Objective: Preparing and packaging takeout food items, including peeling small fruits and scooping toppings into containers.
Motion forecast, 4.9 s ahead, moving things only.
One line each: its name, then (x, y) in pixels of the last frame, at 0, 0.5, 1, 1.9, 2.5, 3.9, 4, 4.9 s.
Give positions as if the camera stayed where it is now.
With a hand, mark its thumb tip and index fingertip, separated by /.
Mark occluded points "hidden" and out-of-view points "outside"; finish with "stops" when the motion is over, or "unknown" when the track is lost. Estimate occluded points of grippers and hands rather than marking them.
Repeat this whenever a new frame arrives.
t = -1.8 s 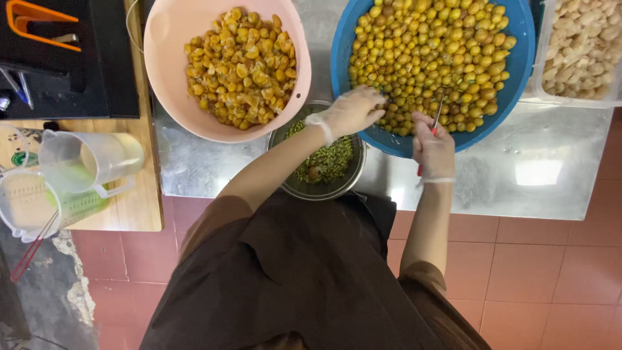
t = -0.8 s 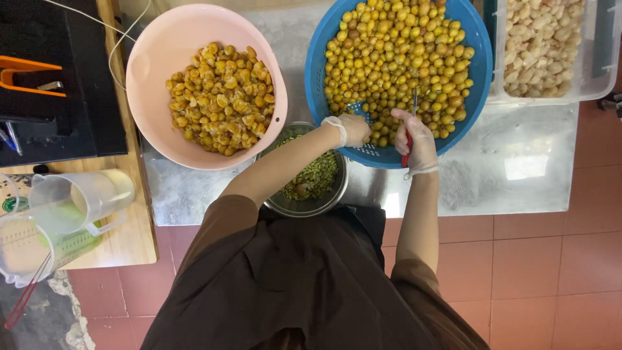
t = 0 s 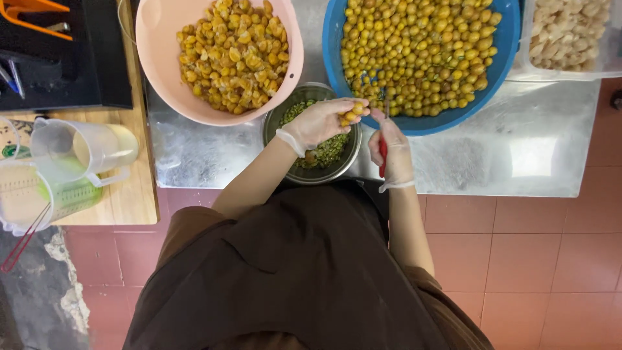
red-handled paring knife: (384, 131) (327, 152) (329, 164) (337, 154) (333, 149) (331, 152) (331, 153) (328, 157)
handful of small yellow fruits: (353, 114) (308, 141) (307, 145) (302, 146) (284, 127) (294, 136) (294, 137) (309, 151)
left hand: (350, 104)/(368, 104) (308, 140)/(315, 132) (307, 143)/(315, 138) (304, 142)/(312, 139) (286, 120)/(293, 118) (294, 131)/(302, 119) (296, 132)/(303, 120) (311, 146)/(316, 145)
right hand: (387, 120)/(371, 113) (324, 152)/(324, 128) (327, 154)/(320, 135) (332, 148)/(332, 128) (329, 143)/(328, 122) (328, 150)/(329, 130) (330, 150)/(331, 130) (324, 152)/(322, 130)

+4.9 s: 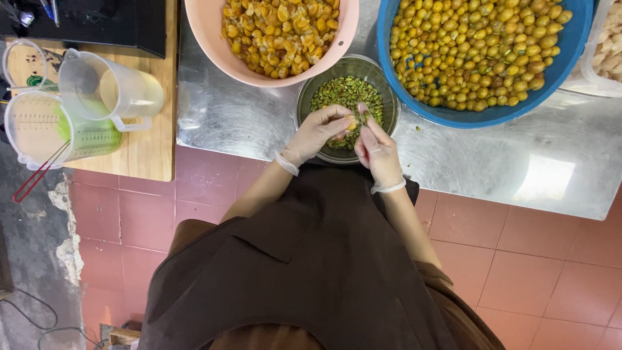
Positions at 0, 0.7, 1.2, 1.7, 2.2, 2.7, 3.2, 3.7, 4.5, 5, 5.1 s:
handful of small yellow fruits: (345, 126) (322, 118) (333, 124) (338, 123) (340, 123) (297, 81) (331, 108) (344, 118) (330, 100) (338, 101) (342, 103)
left hand: (349, 121)/(353, 122) (322, 107)/(336, 98) (333, 113)/(343, 109) (336, 114)/(348, 113) (340, 116)/(344, 111) (292, 64)/(305, 65) (329, 101)/(337, 95) (339, 114)/(347, 109) (329, 91)/(334, 99) (330, 100)/(336, 92) (333, 105)/(343, 95)

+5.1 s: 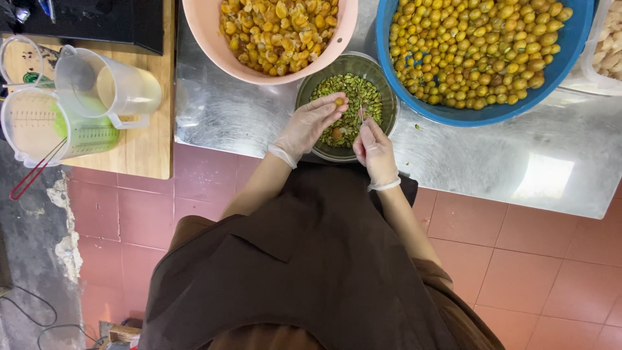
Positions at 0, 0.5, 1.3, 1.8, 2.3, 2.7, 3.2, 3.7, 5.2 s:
red-handled paring knife: (363, 135) (359, 143) (360, 132) (446, 107) (450, 98) (451, 100) (456, 98) (455, 100) (374, 115)
handful of small yellow fruits: (339, 102) (342, 116) hidden hidden hidden hidden hidden hidden hidden
handful of small yellow fruits: hidden hidden hidden hidden hidden hidden (406, 72) (427, 44) (338, 127)
left hand: (330, 104)/(341, 94) (335, 111)/(341, 104) (331, 106)/(336, 103) (343, 76)/(331, 47) (419, 108)/(420, 73) (412, 104)/(408, 99) (397, 90)/(395, 78) (440, 46)/(439, 48) (346, 111)/(355, 112)
right hand: (365, 127)/(361, 117) (360, 127)/(349, 123) (355, 125)/(362, 109) (438, 89)/(430, 87) (459, 79)/(438, 81) (459, 82)/(439, 83) (461, 81)/(441, 80) (462, 83)/(443, 80) (361, 112)/(358, 103)

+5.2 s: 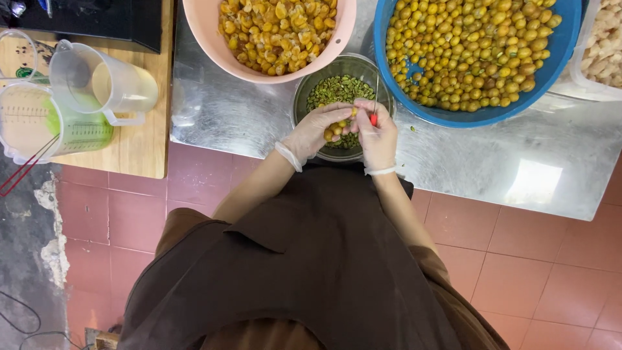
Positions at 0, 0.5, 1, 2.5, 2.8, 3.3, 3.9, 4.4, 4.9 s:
red-handled paring knife: (374, 115) (348, 134) (366, 131) (354, 138) (352, 136) (348, 138) (358, 137) (345, 148) (348, 147)
handful of small yellow fruits: (338, 126) (333, 126) (294, 89) (331, 128) (332, 127) (324, 126) (326, 119) (327, 120) (331, 124)
left hand: (347, 111)/(355, 112) (341, 112)/(343, 116) (279, 57)/(298, 76) (336, 116)/(344, 111) (337, 118)/(342, 113) (330, 115)/(337, 118) (330, 111)/(337, 114) (333, 115)/(330, 118) (337, 117)/(341, 117)
right hand: (361, 112)/(358, 103) (348, 129)/(350, 105) (356, 127)/(367, 110) (353, 124)/(350, 107) (351, 123)/(347, 105) (345, 124)/(339, 104) (363, 123)/(352, 115) (351, 131)/(346, 122) (353, 129)/(350, 118)

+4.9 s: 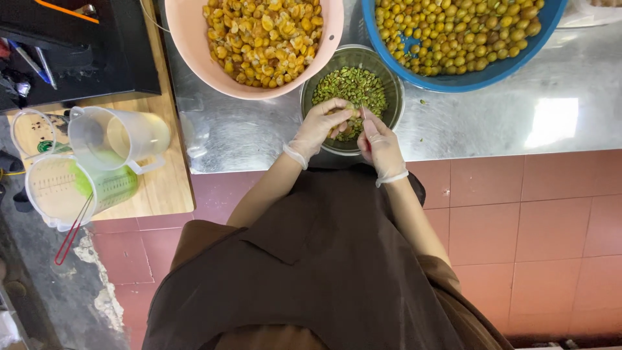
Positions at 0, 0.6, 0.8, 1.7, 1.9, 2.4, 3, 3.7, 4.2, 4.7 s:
red-handled paring knife: (366, 137) (371, 130) (375, 124) (379, 120) (378, 121) (384, 113) (378, 116) (367, 117) (372, 115) (376, 114)
handful of small yellow fruits: (344, 119) (352, 120) (350, 113) (359, 115) (357, 116) (345, 113) (304, 96) (343, 113) (339, 103) (350, 107)
left hand: (348, 111)/(352, 110) (357, 117)/(360, 116) (351, 109)/(355, 107) (363, 107)/(361, 120) (362, 112)/(360, 120) (347, 103)/(350, 114) (297, 74)/(311, 73) (347, 100)/(353, 92) (353, 104)/(352, 96) (362, 111)/(352, 102)
right hand: (368, 119)/(361, 108) (368, 118)/(361, 102) (375, 110)/(367, 96) (377, 113)/(367, 98) (377, 113)/(367, 99) (376, 107)/(370, 89) (371, 104)/(366, 92) (363, 109)/(359, 89) (373, 105)/(365, 92) (375, 109)/(365, 98)

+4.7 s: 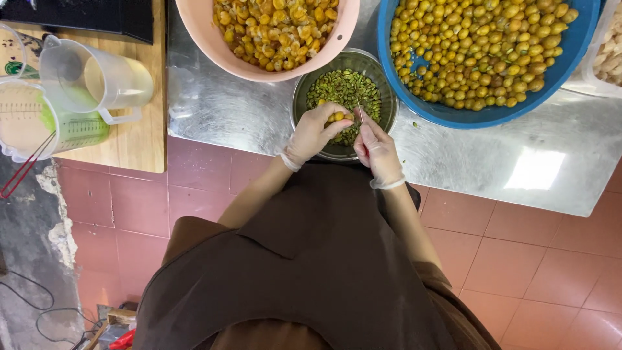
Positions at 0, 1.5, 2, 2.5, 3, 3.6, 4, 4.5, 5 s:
red-handled paring knife: (364, 130) (355, 125) (357, 127) (355, 129) (352, 128) (353, 122) (351, 118) (361, 123) (359, 125)
handful of small yellow fruits: (340, 117) (321, 111) (327, 118) (331, 120) (333, 121) (256, 70) (312, 102) (335, 113) (341, 117)
left hand: (350, 125)/(344, 112) (324, 95)/(337, 94) (334, 103)/(340, 104) (336, 101)/(342, 104) (338, 104)/(345, 104) (248, 49)/(252, 42) (311, 88)/(324, 82) (338, 101)/(349, 98) (346, 106)/(353, 105)
right hand: (364, 126)/(358, 110) (354, 119)/(348, 110) (357, 121)/(351, 112) (354, 122)/(349, 112) (350, 122)/(351, 104) (351, 122)/(355, 108) (349, 116)/(347, 102) (360, 120)/(356, 107) (359, 123)/(359, 105)

